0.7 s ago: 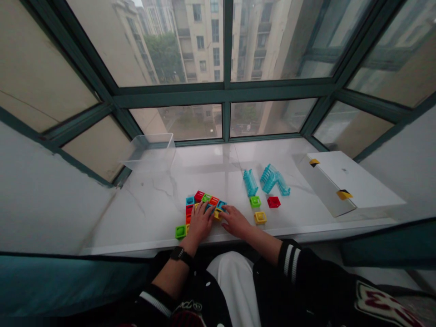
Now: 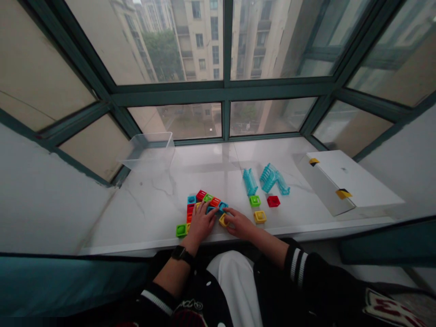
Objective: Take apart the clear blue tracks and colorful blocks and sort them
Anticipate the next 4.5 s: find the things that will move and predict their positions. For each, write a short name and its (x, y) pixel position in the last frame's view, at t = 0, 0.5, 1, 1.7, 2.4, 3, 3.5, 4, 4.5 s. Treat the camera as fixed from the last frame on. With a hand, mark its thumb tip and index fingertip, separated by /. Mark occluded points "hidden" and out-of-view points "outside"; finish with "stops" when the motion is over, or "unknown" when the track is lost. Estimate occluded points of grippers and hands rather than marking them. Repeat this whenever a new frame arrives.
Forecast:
yellow block: (223, 220) (238, 207) (229, 212) (233, 210) (261, 209) (265, 211) stops
left hand: (214, 216)/(220, 208) (221, 217)/(221, 204) (227, 220)/(227, 207) (234, 221)/(228, 210) (255, 222)/(250, 205) (259, 222)/(258, 212) stops
right hand: (229, 228)/(225, 226) (241, 208)/(243, 207) (231, 221)/(229, 205) (235, 216)/(235, 200) (260, 217)/(259, 203) (265, 219)/(264, 207) (264, 221)/(261, 208) stops

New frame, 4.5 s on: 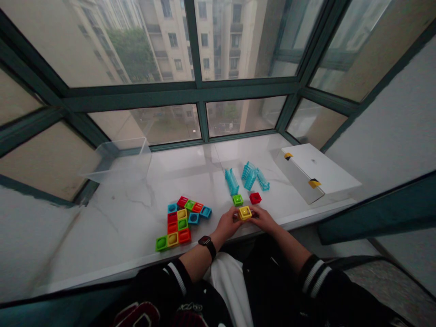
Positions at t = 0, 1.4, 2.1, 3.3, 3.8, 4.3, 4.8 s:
blue block: (206, 212) (209, 217) (213, 212) (232, 206) (276, 192) (271, 195) (269, 196)
left hand: (244, 223)/(241, 213) (196, 220)/(199, 211) (201, 219)/(201, 208) (216, 222)/(214, 208) (197, 221)/(197, 215) (195, 222)/(197, 217) (190, 221)/(193, 217)
right hand: (248, 219)/(245, 209) (211, 222)/(207, 216) (218, 219)/(214, 203) (231, 216)/(232, 194) (273, 198)/(278, 185) (268, 201)/(271, 190) (269, 185)/(268, 193)

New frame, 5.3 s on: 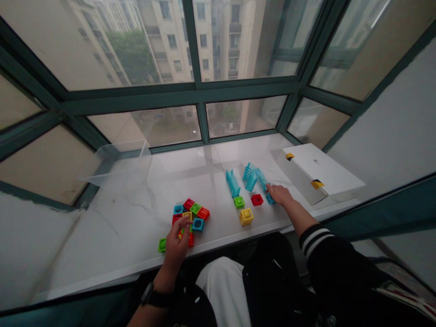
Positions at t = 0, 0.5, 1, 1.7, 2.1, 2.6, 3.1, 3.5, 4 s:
blue block: (198, 224) (198, 224) (198, 224) (198, 224) (198, 224) (198, 224) (197, 225) (203, 237) (207, 220)
left hand: (189, 226)/(187, 217) (190, 227)/(192, 221) (190, 228)/(193, 221) (186, 228)/(190, 222) (185, 228)/(186, 221) (188, 230)/(190, 219) (188, 230)/(192, 221) (185, 230)/(191, 221) (193, 224)/(198, 215)
right hand: (266, 185)/(268, 194) (265, 191)/(266, 192) (258, 203)/(254, 197) (245, 204)/(240, 199) (244, 196)/(240, 191) (204, 229)/(200, 222) (199, 231)/(196, 222) (206, 243)/(199, 233) (210, 228)/(213, 214)

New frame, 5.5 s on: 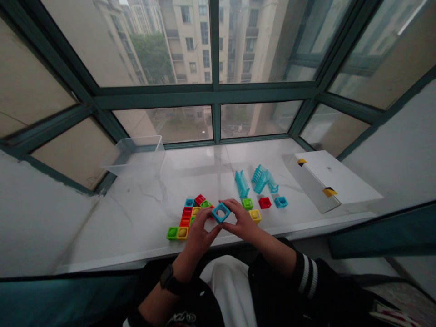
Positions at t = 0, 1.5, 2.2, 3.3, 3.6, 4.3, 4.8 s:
blue block: (220, 213) (285, 197) stops
orange-red block: (211, 212) (211, 212) (211, 212) (211, 212) (211, 212) (212, 212) (216, 219)
left hand: (221, 223)/(216, 213) (203, 222)/(204, 216) (202, 223)/(204, 217) (199, 223)/(201, 216) (193, 221)/(193, 213) (193, 240)/(195, 225) (196, 232)/(196, 220)
right hand: (219, 226)/(219, 202) (279, 203)/(286, 190) (277, 204)/(281, 197) (283, 203)/(292, 194) (285, 198)/(287, 192) (215, 223)/(210, 214) (217, 230)/(217, 221)

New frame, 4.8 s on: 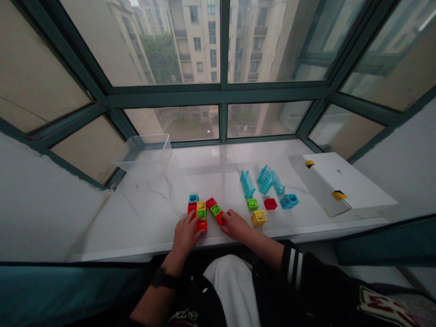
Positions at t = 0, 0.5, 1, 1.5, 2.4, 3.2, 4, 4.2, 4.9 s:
orange-red block: (221, 218) (216, 222) (212, 222) (219, 217) (220, 221) (233, 210) (280, 216) (278, 216) (275, 217)
left hand: (201, 230)/(200, 217) (206, 231)/(209, 211) (205, 227)/(212, 215) (205, 230)/(211, 215) (223, 230)/(220, 215) (229, 220)/(225, 206) (207, 217)/(205, 209) (207, 218)/(205, 209) (203, 217)/(202, 211)
right hand: (221, 228)/(221, 220) (218, 229)/(217, 221) (220, 227)/(217, 225) (222, 222)/(226, 222) (227, 220)/(220, 209) (228, 221)/(232, 197) (275, 221)/(278, 209) (273, 221)/(275, 210) (276, 214)/(274, 205)

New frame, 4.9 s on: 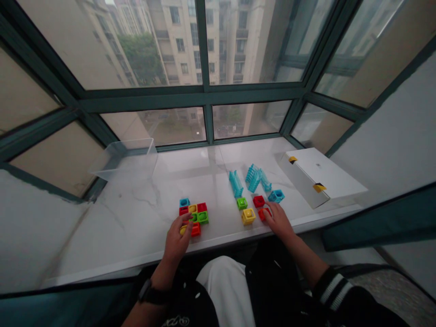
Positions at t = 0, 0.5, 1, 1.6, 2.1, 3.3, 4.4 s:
green block: (171, 235) (171, 235) (171, 235) (174, 234) (184, 232) (170, 232) (187, 232)
yellow block: (183, 231) (183, 231) (183, 231) (184, 232) (193, 230) (180, 226) (212, 211)
cluster of joined colorful blocks: (193, 213) (193, 213) (193, 213) (193, 216) (200, 212) stops
left hand: (192, 222)/(191, 215) (187, 222)/(189, 217) (181, 223)/(182, 218) (180, 238)/(175, 222) (186, 238)/(189, 223) (177, 233)/(177, 223) (187, 219)/(192, 222)
right hand: (265, 211)/(263, 202) (257, 205)/(257, 201) (258, 204)/(254, 199) (218, 219)/(211, 213) (205, 235)/(198, 219) (203, 236)/(196, 224) (215, 217)/(214, 205)

